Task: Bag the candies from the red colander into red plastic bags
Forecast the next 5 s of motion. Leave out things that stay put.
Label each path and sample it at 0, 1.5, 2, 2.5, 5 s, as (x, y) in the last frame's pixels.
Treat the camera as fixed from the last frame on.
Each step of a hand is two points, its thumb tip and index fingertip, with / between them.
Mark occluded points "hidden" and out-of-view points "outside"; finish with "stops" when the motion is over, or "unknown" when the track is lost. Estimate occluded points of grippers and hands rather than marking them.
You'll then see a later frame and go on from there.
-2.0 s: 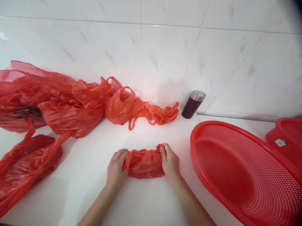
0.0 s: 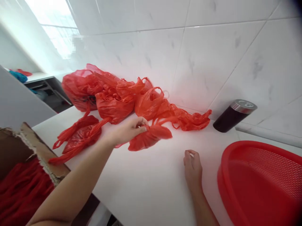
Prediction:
small red plastic bag of candies: (149, 137) (64, 134) hidden hidden hidden
red bag stuffed with crumpled bags: (115, 105) (115, 105) (116, 103) (135, 107) (148, 112)
large red plastic bag with loop handles: hidden (108, 65) (108, 65) (108, 65) (118, 89)
left hand: (145, 125)/(145, 126) (72, 118)/(70, 119) (116, 108)/(106, 95) (129, 114)/(129, 107) (117, 92)/(112, 85)
right hand: (186, 152)/(185, 154) (181, 154)/(181, 156) (181, 154)/(181, 156) (180, 154)/(180, 156) (181, 151)/(180, 155)

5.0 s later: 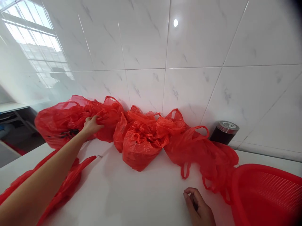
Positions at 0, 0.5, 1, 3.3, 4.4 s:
thin red plastic bag: hidden hidden hidden (228, 195) (195, 212)
red bag stuffed with crumpled bags: (142, 144) (142, 144) (144, 141) (153, 137) (153, 137)
left hand: (105, 124)/(99, 117) (121, 126)/(117, 119) (145, 160)/(144, 141) (217, 205)/(223, 189) (169, 189)/(167, 183)
right hand: (186, 193)/(185, 197) (185, 193)/(185, 198) (199, 191)/(200, 185) outside/(211, 214) (233, 215)/(231, 200)

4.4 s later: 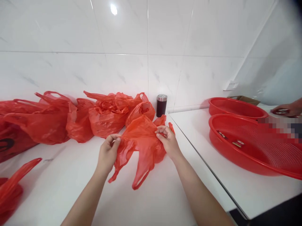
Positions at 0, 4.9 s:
right hand: (158, 134)/(158, 129) (198, 146)/(194, 145)

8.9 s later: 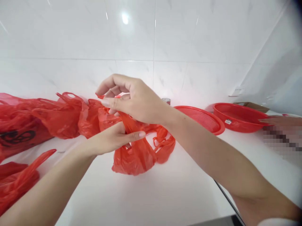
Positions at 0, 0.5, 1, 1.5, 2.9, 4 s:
thin red plastic bag: (134, 154) (113, 155) (126, 163) (126, 159) (130, 169) (131, 169)
left hand: (140, 133)/(136, 134) (125, 128)/(127, 140) (123, 138)/(129, 135) (119, 144)/(115, 155) (136, 162)/(134, 158) (135, 160)/(133, 155)
right hand: (109, 98)/(106, 96) (128, 151)/(128, 152) (129, 137)/(125, 132) (138, 140)/(137, 145) (142, 160)/(144, 147) (148, 161)/(140, 155)

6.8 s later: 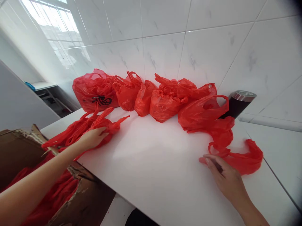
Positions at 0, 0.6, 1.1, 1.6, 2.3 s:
thin red plastic bag: (103, 131) (130, 134) stops
crumpled empty red plastic bag: (241, 161) (241, 161) (241, 161) (245, 170) (240, 166)
right hand: (207, 160)/(204, 158) (261, 169)/(253, 162) outside (244, 179)/(245, 167) outside

